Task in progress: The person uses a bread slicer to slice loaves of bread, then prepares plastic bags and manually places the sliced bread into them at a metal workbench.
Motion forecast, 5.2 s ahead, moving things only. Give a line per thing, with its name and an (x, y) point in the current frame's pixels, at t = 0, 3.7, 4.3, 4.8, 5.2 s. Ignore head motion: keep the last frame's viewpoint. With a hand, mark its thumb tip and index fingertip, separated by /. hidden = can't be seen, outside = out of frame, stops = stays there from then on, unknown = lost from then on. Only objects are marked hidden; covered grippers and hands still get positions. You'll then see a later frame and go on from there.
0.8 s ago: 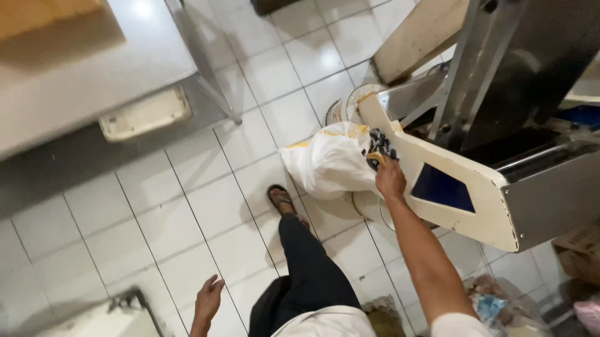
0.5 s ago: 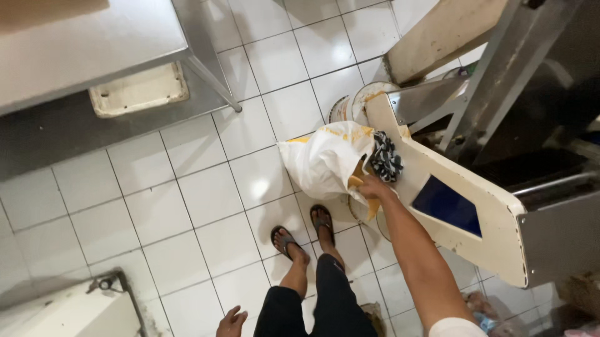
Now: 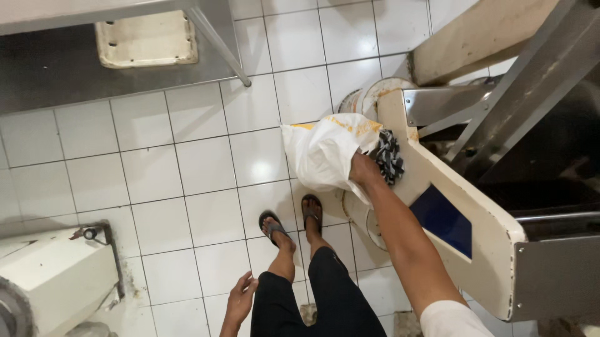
left hand: (257, 282)/(253, 273) outside (164, 248)/(216, 210) outside outside
right hand: (336, 176)/(342, 157) outside (178, 286)/(161, 249) (113, 9)/outside outside

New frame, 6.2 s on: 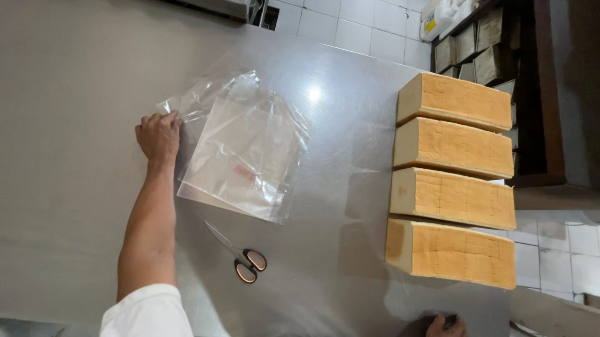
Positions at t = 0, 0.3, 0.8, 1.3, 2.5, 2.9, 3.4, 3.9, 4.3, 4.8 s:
clear plastic bag: (206, 95) (194, 101) (328, 204) (339, 243) (64, 190) (65, 176) (62, 182) stops
loose bunch of clear plastic bags: (251, 153) (251, 153) (251, 153) (251, 153) (251, 153) (251, 153) (256, 167) (252, 172) (246, 177) (243, 183)
flat stack of plastic bags: (237, 159) (237, 159) (237, 159) (237, 159) (237, 159) (237, 159) (242, 158) (240, 158) (238, 160) (234, 172)
left hand: (181, 122)/(177, 110) (158, 128)/(154, 127) (359, 280)/(350, 281) (391, 308)/(378, 284) (79, 239)/(38, 234) (80, 205)/(16, 211) (219, 186)/(214, 173) (208, 199)/(205, 181) (202, 198)/(184, 175) (190, 195)/(190, 192)
right hand: (443, 316)/(466, 318) (394, 321)/(403, 309) (337, 293)/(368, 251) (381, 279)/(378, 263) (303, 255)/(299, 246) (261, 180)/(279, 171) (278, 195)/(270, 179) (277, 197)/(280, 200) (276, 195)/(286, 188) (283, 188)/(287, 185)

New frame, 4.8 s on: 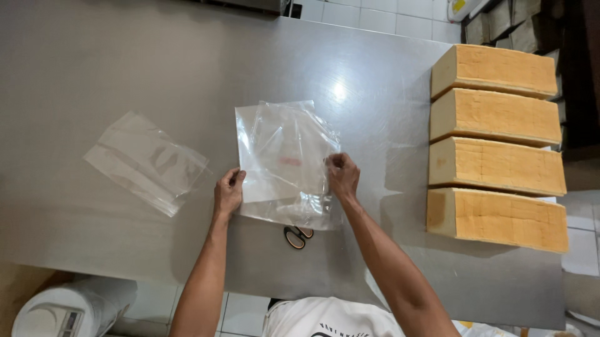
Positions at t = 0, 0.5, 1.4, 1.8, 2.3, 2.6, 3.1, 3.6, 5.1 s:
loose bunch of clear plastic bags: (288, 164) (289, 152) (231, 148) (144, 161) (149, 160) stops
flat stack of plastic bags: (279, 154) (283, 153) (279, 156) (278, 152) (279, 153) (299, 160) (341, 190) (346, 187) (362, 200)
left hand: (245, 173)/(243, 173) (247, 181)/(242, 174) (194, 184)/(189, 182) (148, 202)/(134, 205) (188, 196)/(170, 195) (282, 206)/(252, 185) (335, 266)/(336, 241) (359, 246)/(350, 223) (386, 228)/(393, 209)
right hand: (327, 164)/(330, 162) (328, 140)/(326, 134) (288, 138)/(288, 132) (292, 170)/(322, 149) (306, 157)/(320, 149) (334, 175)/(334, 174) (390, 218)/(373, 214) (347, 256)/(351, 230) (384, 258)/(389, 243)

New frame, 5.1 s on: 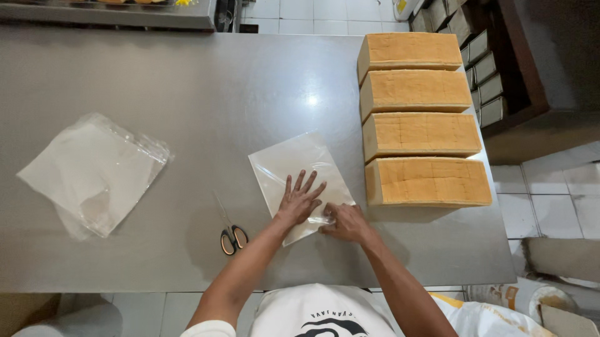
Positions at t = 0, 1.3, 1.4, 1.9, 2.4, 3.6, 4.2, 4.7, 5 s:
flat stack of plastic bags: (300, 184) (276, 185) (276, 187) (274, 187) (276, 188) (283, 199) (300, 208) (293, 239) (289, 239)
left hand: (323, 207)/(328, 188) (313, 230)/(312, 208) (314, 230)/(312, 213) (312, 216)/(308, 215) (311, 214)/(308, 214) (315, 223)/(312, 221) (248, 193)/(256, 193) (248, 230)/(249, 231) (241, 228)/(242, 228)
right hand: (321, 234)/(327, 220) (330, 244)/(326, 236) (330, 241)/(326, 232) (328, 222)/(334, 219) (316, 224)/(321, 215) (330, 191)/(335, 192) (356, 194)/(354, 188) (344, 219)/(341, 225) (335, 234)/(334, 228)

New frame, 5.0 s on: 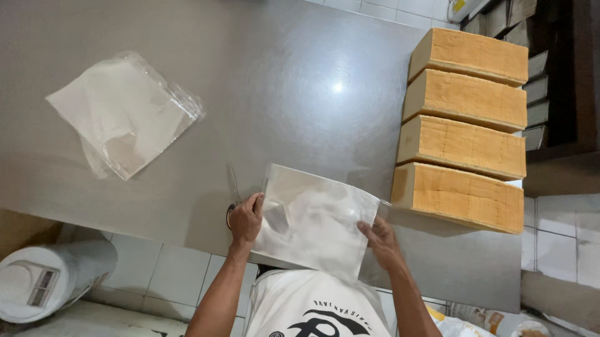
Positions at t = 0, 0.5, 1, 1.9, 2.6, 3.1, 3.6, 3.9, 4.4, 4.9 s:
black and orange scissors: (233, 199) (233, 199) (177, 169) (119, 129) (110, 141) stops
flat stack of plastic bags: (315, 222) (313, 215) (275, 196) (240, 172) (244, 173) (249, 178) (213, 165) (218, 169) stops
clear plastic bag: hidden hidden hidden hidden hidden (270, 184) (346, 213) (358, 219) (323, 216) (346, 212)
left hand: (263, 200)/(263, 200) (249, 185)/(250, 186) (212, 167)/(209, 166) (144, 139)/(135, 132) (262, 198)/(254, 182) (272, 202)/(252, 180) (235, 182)/(217, 158) (279, 214)/(328, 217) (290, 215)/(290, 214) (350, 221)/(339, 204)
right hand: (358, 227)/(356, 220) (364, 222)/(364, 227) (333, 198)/(332, 201) (302, 183)/(305, 179) (294, 197)/(303, 181) (319, 198)/(318, 197) (401, 229)/(400, 222) (422, 231)/(425, 218) (381, 229)/(389, 211) (365, 221)/(365, 209)

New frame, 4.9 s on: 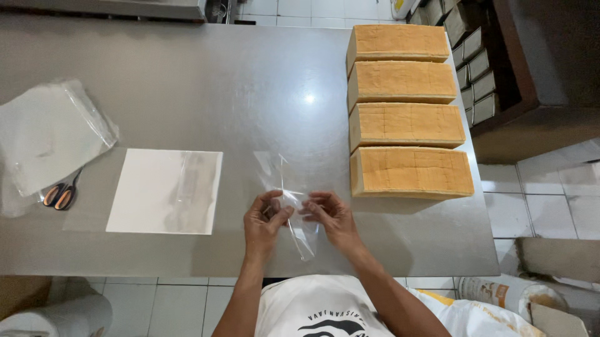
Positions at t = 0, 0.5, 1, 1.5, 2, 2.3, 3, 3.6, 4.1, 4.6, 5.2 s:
clear plastic bag: (289, 206) (287, 176) (317, 177) (314, 176) (345, 191) (337, 205) (332, 209) (339, 210) (342, 217) (335, 217) (313, 185)
left hand: (293, 213)/(281, 199) (305, 205)/(312, 182) (340, 232)/(354, 219) (336, 220)/(346, 198) (355, 229)/(362, 213) (365, 285)/(352, 229) (305, 184)/(300, 151) (290, 178)/(312, 172) (301, 189)/(321, 185) (289, 186)/(308, 191) (312, 233)/(315, 223)
right hand: (308, 210)/(309, 200) (314, 204)/(308, 186) (332, 166)/(311, 155) (322, 167)/(305, 155) (364, 164)/(330, 145) (350, 164)/(324, 149) (309, 190)/(296, 181) (308, 208)/(312, 198) (305, 231)/(306, 214) (321, 210)/(318, 203) (289, 210)/(294, 172)

